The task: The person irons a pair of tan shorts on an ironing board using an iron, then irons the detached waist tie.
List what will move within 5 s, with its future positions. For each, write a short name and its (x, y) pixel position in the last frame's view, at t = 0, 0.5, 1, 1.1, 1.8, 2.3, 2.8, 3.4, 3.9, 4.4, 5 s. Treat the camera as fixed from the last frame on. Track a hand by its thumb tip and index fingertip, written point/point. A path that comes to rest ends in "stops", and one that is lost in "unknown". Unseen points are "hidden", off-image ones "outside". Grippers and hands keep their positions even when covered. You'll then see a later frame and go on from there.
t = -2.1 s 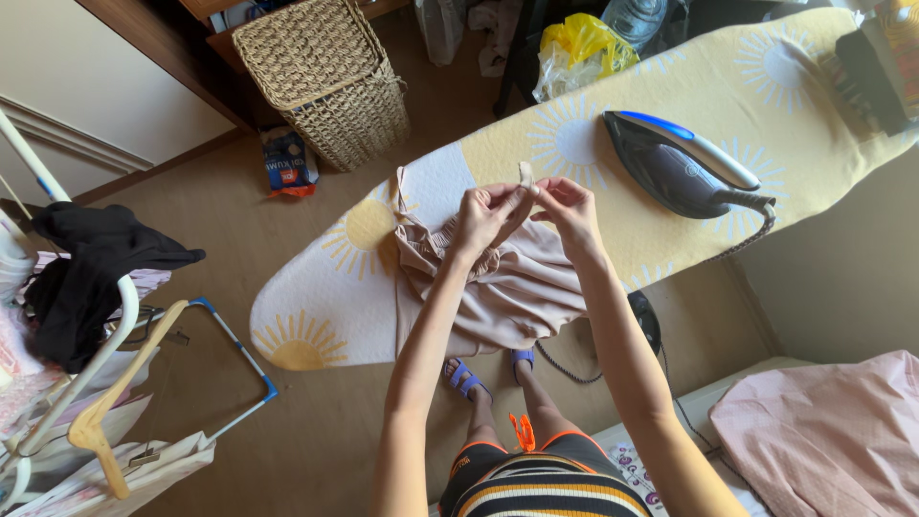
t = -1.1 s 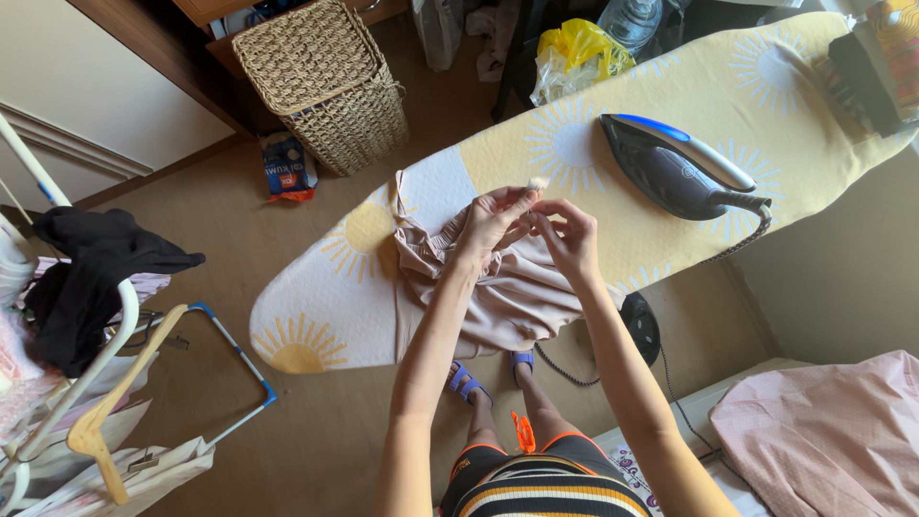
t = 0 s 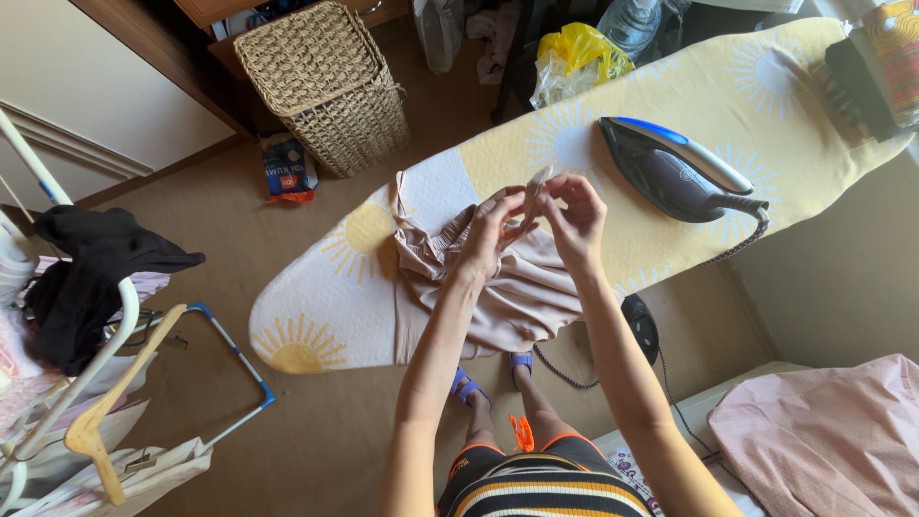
left hand: (525, 197)/(534, 195) (532, 195)/(539, 189) (537, 202)/(535, 193) (535, 196)/(536, 187) (536, 192)/(532, 191) (555, 169)/(554, 137) (499, 210)/(491, 209) (485, 220)/(475, 204) (466, 223)/(463, 227) (480, 212)/(479, 216) (494, 242)/(487, 227)
right hand: (542, 197)/(548, 189) (546, 200)/(544, 194) (543, 194)/(544, 189) (545, 195)/(548, 186) (543, 193)/(552, 172) (565, 166)/(554, 165) (570, 163)/(569, 167) (538, 186)/(535, 173) (536, 192)/(533, 186) (491, 224)/(484, 215) (497, 213)/(495, 213)

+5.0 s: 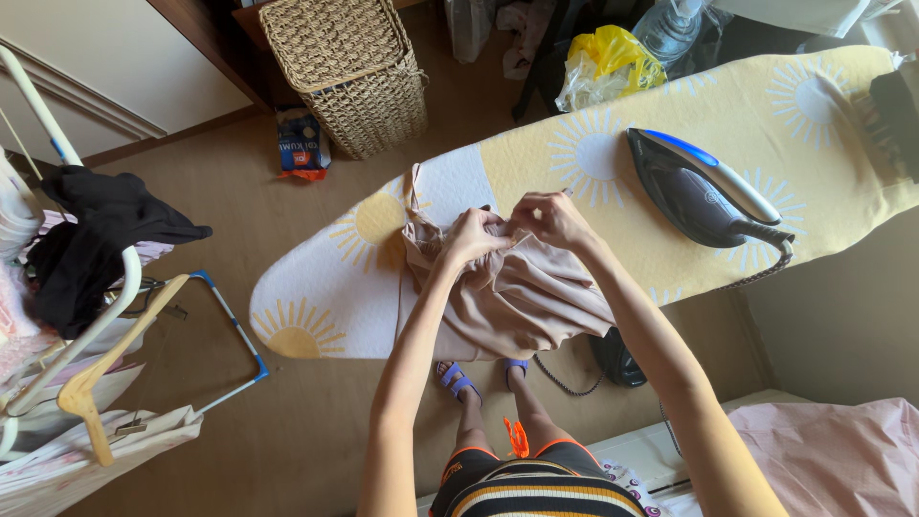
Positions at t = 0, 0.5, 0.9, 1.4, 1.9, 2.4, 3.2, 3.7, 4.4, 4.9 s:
tan shorts with ties: (507, 292) (510, 290) (511, 290) (510, 290) (511, 285) (510, 282) (506, 278) (490, 268) (476, 272) (479, 265)
gray and blue steam iron: (704, 190) (704, 190) (704, 190) (704, 190) (704, 190) (704, 190) (694, 187) (640, 214) (577, 224) (565, 210)
left hand: (512, 244)/(505, 228) (517, 230)/(511, 224) (513, 229)/(507, 225) (510, 221)/(510, 222) (528, 195)/(520, 199) (522, 193)/(522, 187) (522, 202)/(556, 170) (507, 196)/(555, 153) (507, 197)/(557, 148) (506, 193)/(565, 143)
right hand: (518, 215)/(517, 216) (527, 222)/(527, 218) (546, 216)/(542, 209) (554, 203)/(552, 203) (576, 165)/(576, 164) (569, 153)/(567, 145) (687, 172)/(720, 169) (625, 207)/(650, 211) (563, 219)/(589, 222) (548, 203)/(574, 209)

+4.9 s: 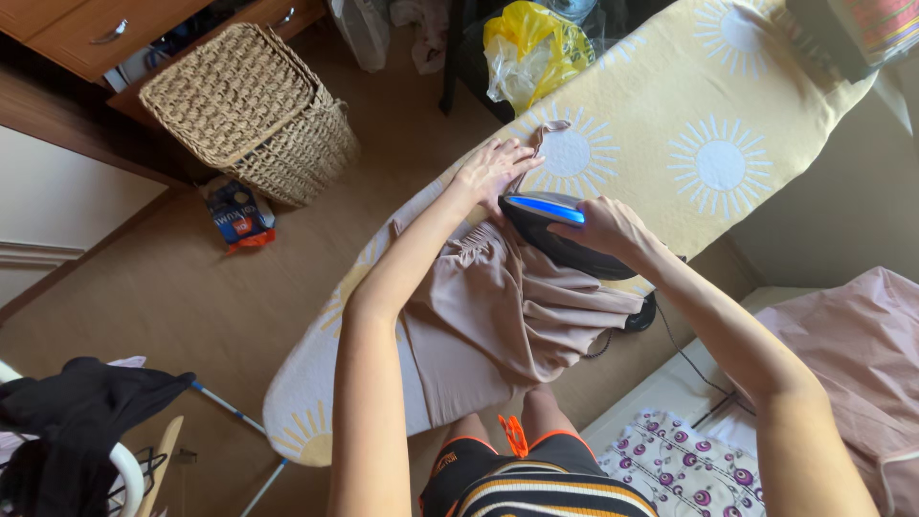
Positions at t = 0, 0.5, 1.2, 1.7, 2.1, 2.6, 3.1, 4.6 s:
tan shorts with ties: (495, 309) (499, 307) (508, 306) (506, 303) (510, 298) (518, 299) (515, 304) (506, 300)
gray and blue steam iron: (574, 236) (574, 238) (576, 227) (572, 230) (573, 228) (577, 228) (577, 230) (584, 199)
left hand: (496, 224)/(542, 156) (533, 160)/(520, 134) (533, 156)/(530, 129) (534, 136)/(524, 125) (551, 140)/(541, 120) (559, 114)/(558, 103) (543, 104)/(550, 108) (554, 103)/(553, 98)
right hand: (552, 231)/(577, 226) (553, 230)/(582, 227) (552, 222)/(580, 221) (551, 229)/(590, 220) (553, 226)/(589, 214) (554, 219)/(592, 219) (553, 227)/(594, 230) (561, 178)/(596, 193)

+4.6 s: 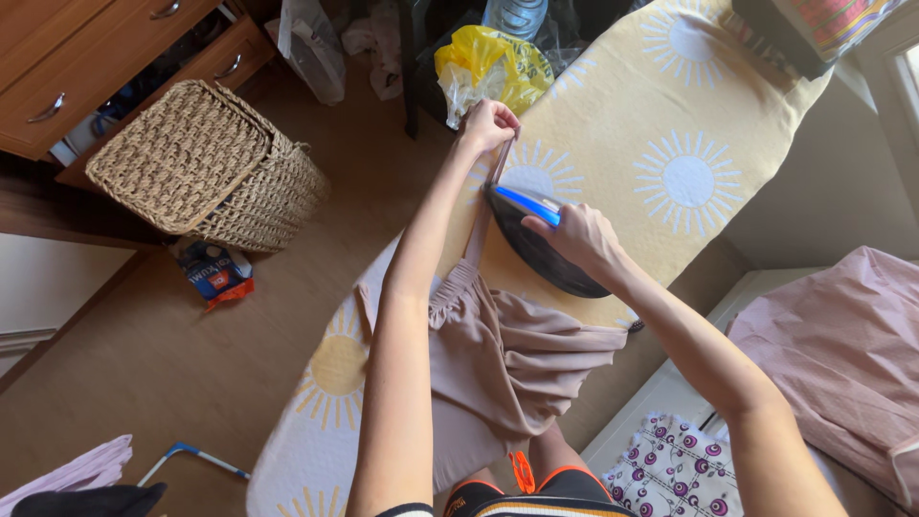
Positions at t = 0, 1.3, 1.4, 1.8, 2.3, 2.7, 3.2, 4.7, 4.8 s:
tan shorts with ties: (481, 359) (475, 360) (475, 360) (475, 360) (497, 353) (526, 370) (530, 383) (509, 393) (501, 399)
gray and blue steam iron: (551, 241) (555, 194) (559, 205) (559, 189) (647, 153) (670, 154) stops
left hand: (514, 132)/(512, 127) (479, 193)/(467, 159) (477, 191)/(467, 157) (462, 186)/(463, 158) (473, 272)/(448, 261) (480, 291)/(472, 280) (501, 317)/(491, 312) (423, 360)/(402, 353) (414, 368)/(386, 364)
right hand: (526, 221)/(564, 230) (534, 162)/(559, 161) (534, 171)/(555, 151) (539, 155)/(571, 174) (631, 120)/(671, 133) (535, 138)/(521, 137) (583, 186)/(578, 185) (607, 251)/(605, 239) (609, 246)/(606, 233)

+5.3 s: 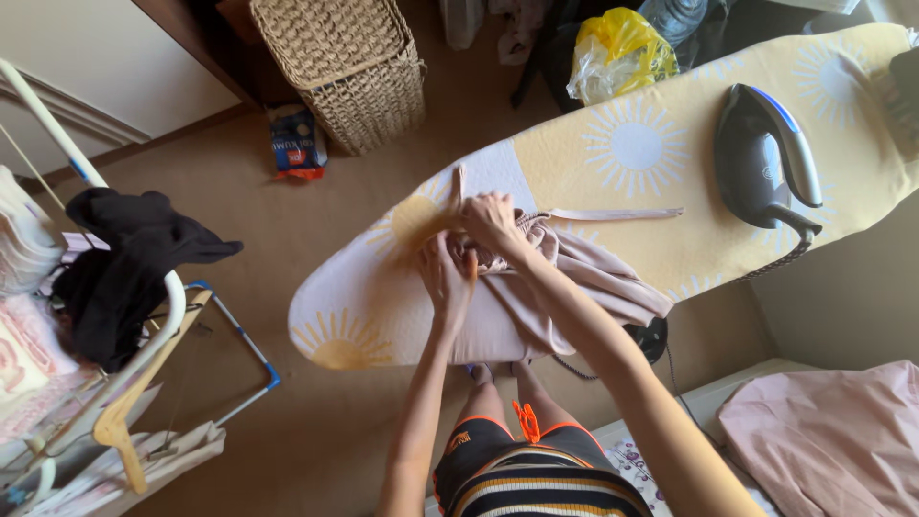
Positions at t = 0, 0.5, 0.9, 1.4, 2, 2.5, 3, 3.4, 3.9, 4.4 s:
tan shorts with ties: (528, 290) (530, 282) (565, 276) (575, 273) (568, 265) (571, 268) (575, 270) (574, 278) (580, 276) (582, 279)
left hand: (474, 253)/(455, 235) (529, 232)/(529, 221) (582, 216)/(579, 220) (577, 209)/(575, 205) (563, 197)/(554, 196) (563, 198)/(558, 195) (568, 195)/(561, 197) (603, 207)/(602, 201) (599, 191)/(603, 184) (589, 191)/(587, 181)
right hand: (455, 217)/(469, 216) (635, 212)/(615, 211) (686, 223)/(682, 213) (681, 207)/(680, 203) (598, 217)/(584, 199) (645, 185)/(648, 180) (678, 168)/(677, 169) (680, 145)/(681, 135) (672, 122)/(668, 112) (761, 117)/(771, 139)

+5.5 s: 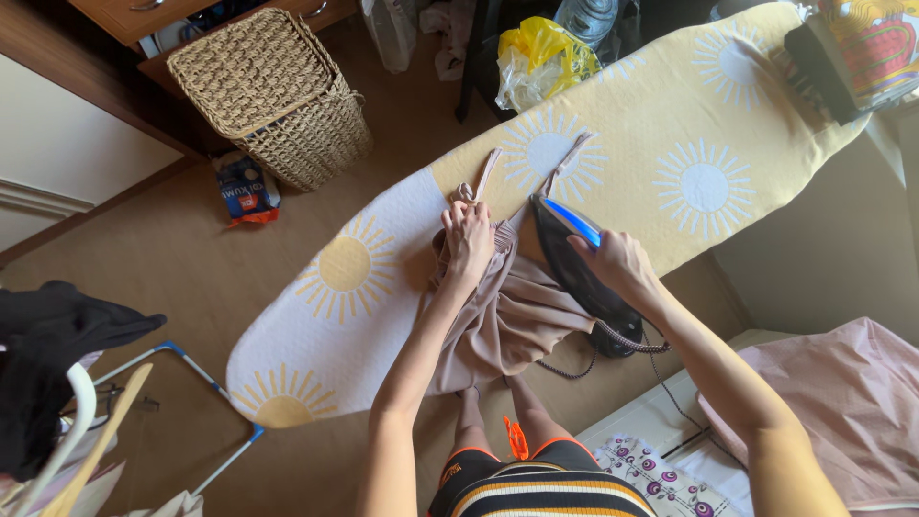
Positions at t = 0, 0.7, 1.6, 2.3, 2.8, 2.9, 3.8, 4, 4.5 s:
gray and blue steam iron: (584, 261) (594, 219) (582, 237) (566, 212) (601, 183) (613, 181) (691, 152) stops
left hand: (491, 227)/(486, 214) (485, 227)/(481, 218) (501, 260)/(487, 255) (489, 260)/(482, 260) (490, 261)/(483, 262) (490, 261)/(482, 264) (450, 222)/(443, 220) (444, 223)/(440, 222) (434, 221)/(439, 226)
right hand: (570, 240)/(600, 255) (590, 181)/(608, 217) (575, 209)/(599, 226) (547, 194)/(578, 205) (586, 165)/(613, 176) (601, 156)/(626, 173) (562, 196)/(556, 181) (551, 251)/(543, 251) (523, 169)/(517, 165)

